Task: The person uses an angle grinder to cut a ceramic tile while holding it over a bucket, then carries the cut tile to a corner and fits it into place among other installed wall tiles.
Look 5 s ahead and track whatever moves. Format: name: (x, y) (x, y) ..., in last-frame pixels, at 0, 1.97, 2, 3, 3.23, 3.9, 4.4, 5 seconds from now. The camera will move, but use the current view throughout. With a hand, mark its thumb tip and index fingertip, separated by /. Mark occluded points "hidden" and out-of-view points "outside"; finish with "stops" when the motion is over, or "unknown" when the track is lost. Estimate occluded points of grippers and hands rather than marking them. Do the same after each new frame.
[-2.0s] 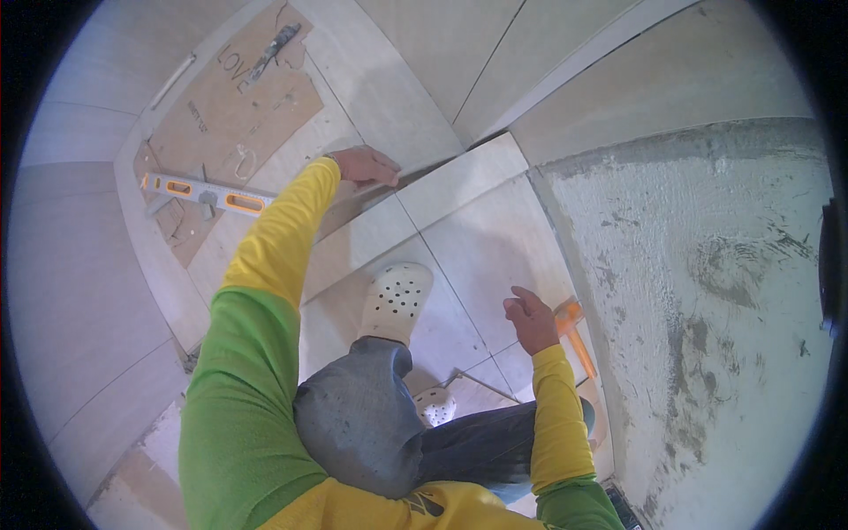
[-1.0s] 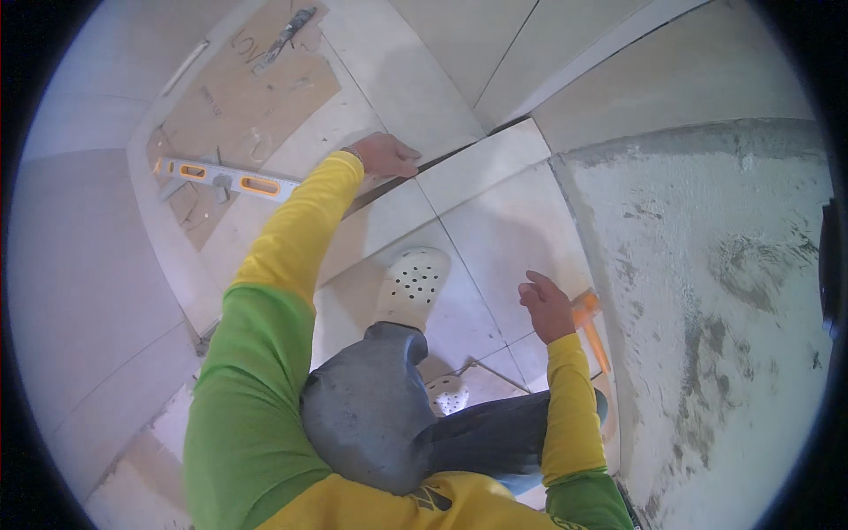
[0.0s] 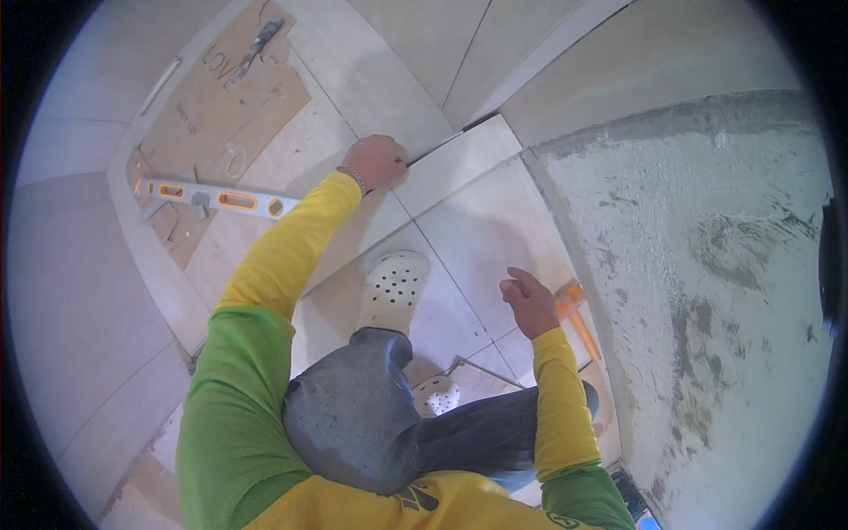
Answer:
white cigarette: hidden hidden hidden hidden hidden hidden (503, 265) (500, 199)
left hand: (401, 162)/(394, 162) (375, 152)/(375, 159) (374, 157)/(373, 166) (386, 183)/(373, 190) (386, 183)/(364, 194) (402, 172)/(398, 168) (404, 165)/(398, 167) (404, 164)/(402, 167)
right hand: (503, 282)/(509, 269) (498, 274)/(504, 263) (498, 273)/(503, 263) (491, 266)/(495, 257) (489, 267)/(495, 256) (489, 256)/(491, 249) (489, 259)/(491, 252) (486, 191)/(492, 186)

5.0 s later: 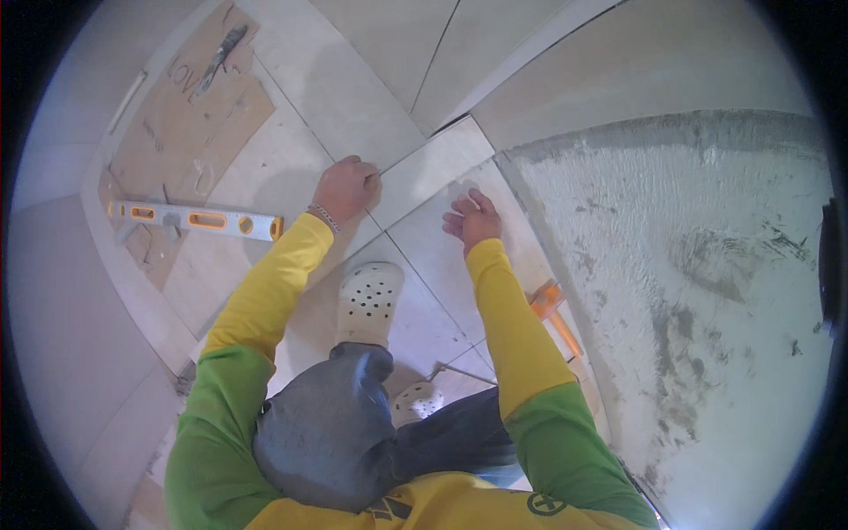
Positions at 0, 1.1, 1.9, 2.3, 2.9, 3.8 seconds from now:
white cigarette: (473, 203) (464, 187) (466, 186) (479, 281) (471, 289) (485, 294)
left hand: (373, 173)/(371, 176) (373, 176)/(372, 173) (375, 175)/(372, 173) (374, 174)/(371, 170) (363, 163)/(356, 156) (386, 162)/(380, 160)
right hand: (458, 197)/(465, 190) (450, 182)/(460, 174) (451, 181)/(460, 173) (472, 272)/(472, 260) (460, 293)/(468, 279) (473, 298)/(481, 285)

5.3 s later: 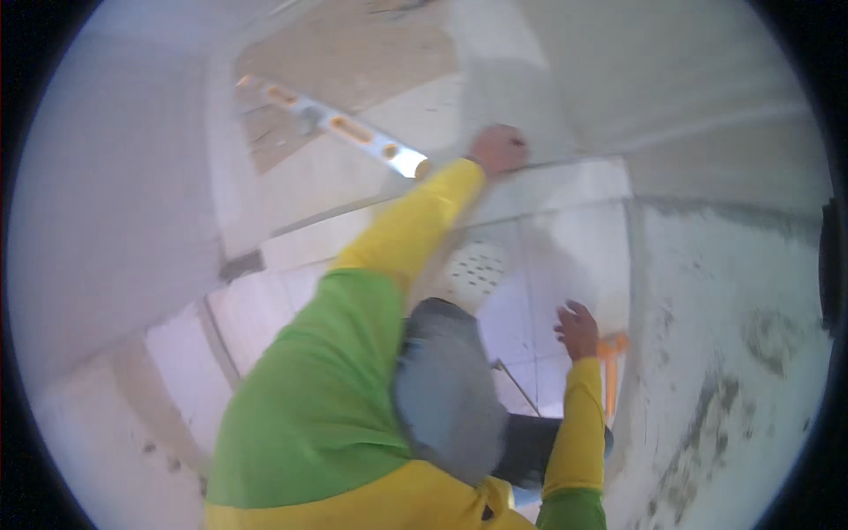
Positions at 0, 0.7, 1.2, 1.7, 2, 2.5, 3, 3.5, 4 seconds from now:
white cigarette: (568, 309) (580, 281) (535, 263) (538, 251) (536, 249) (536, 251) (538, 253) stops
left hand: (526, 152)/(522, 146) (569, 282)/(567, 263) (542, 263)/(543, 265) (545, 250)/(547, 249) (544, 247)/(547, 245) (546, 250)/(547, 250) (545, 256)/(546, 249) (543, 272)/(548, 255) (543, 267)/(546, 257)
right hand: (559, 306)/(566, 300) (576, 284)/(582, 277) (576, 298)/(587, 297) (572, 298)/(586, 300) stops

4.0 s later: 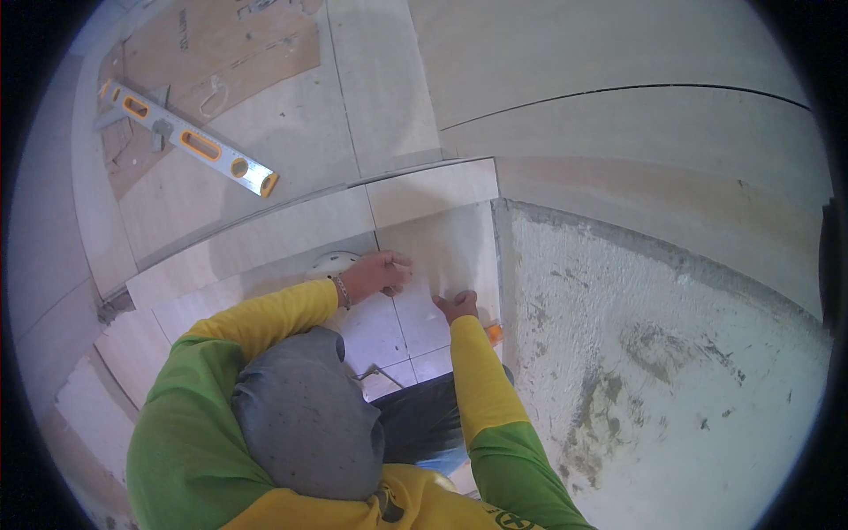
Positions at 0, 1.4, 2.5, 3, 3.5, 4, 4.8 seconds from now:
right hand: (434, 296)/(460, 297) (434, 295)/(461, 296) (433, 295)/(461, 296) (433, 294)/(460, 295) (435, 294)/(460, 295) (440, 291)/(458, 294) (483, 396)/(516, 385)

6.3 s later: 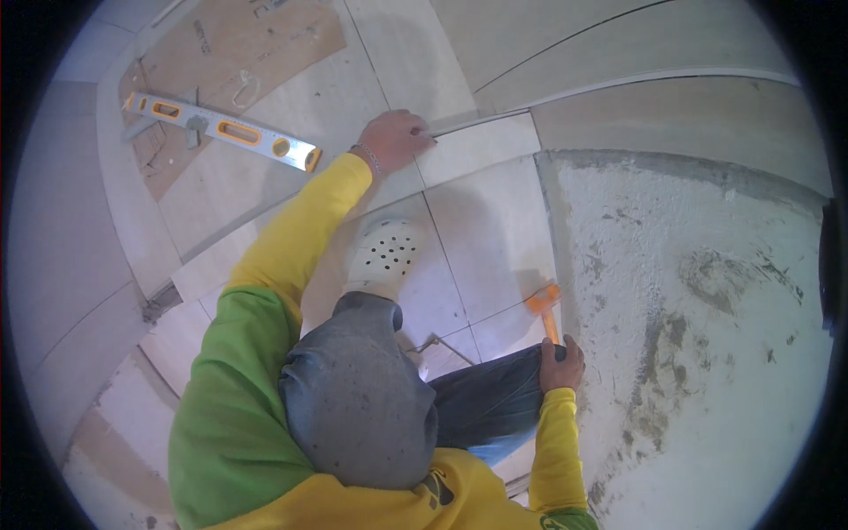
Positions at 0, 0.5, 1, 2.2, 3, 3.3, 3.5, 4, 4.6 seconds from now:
narrow cut beige tile strip: (432, 127) (434, 125) (430, 123) (390, 73) (394, 71) (396, 99) (423, 122) (433, 132) (445, 137)
left hand: (428, 134)/(421, 129) (432, 129)/(425, 129) (403, 131)/(400, 129) (364, 111)/(361, 109) (384, 93)/(372, 74) (392, 103)/(382, 84) (402, 124)/(402, 113) (408, 137)/(412, 133) (421, 142)/(422, 134)
right hand: (547, 339)/(569, 335) (546, 342)/(567, 338) (546, 340)/(567, 336) (545, 336)/(565, 332) (546, 341)/(568, 337) (659, 355)/(670, 345) (747, 391)/(743, 378) stops

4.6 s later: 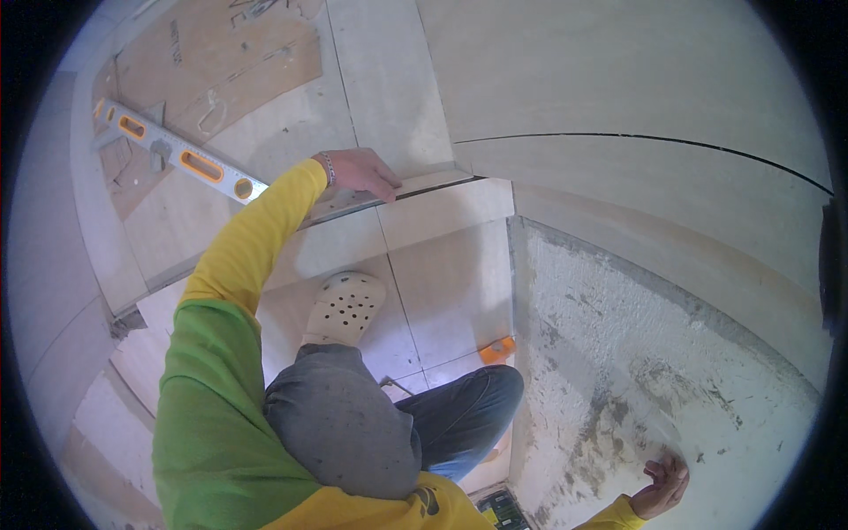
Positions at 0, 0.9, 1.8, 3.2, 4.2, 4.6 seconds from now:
left hand: (390, 196)/(392, 182) (390, 193)/(390, 181) (387, 198)/(380, 199) stops

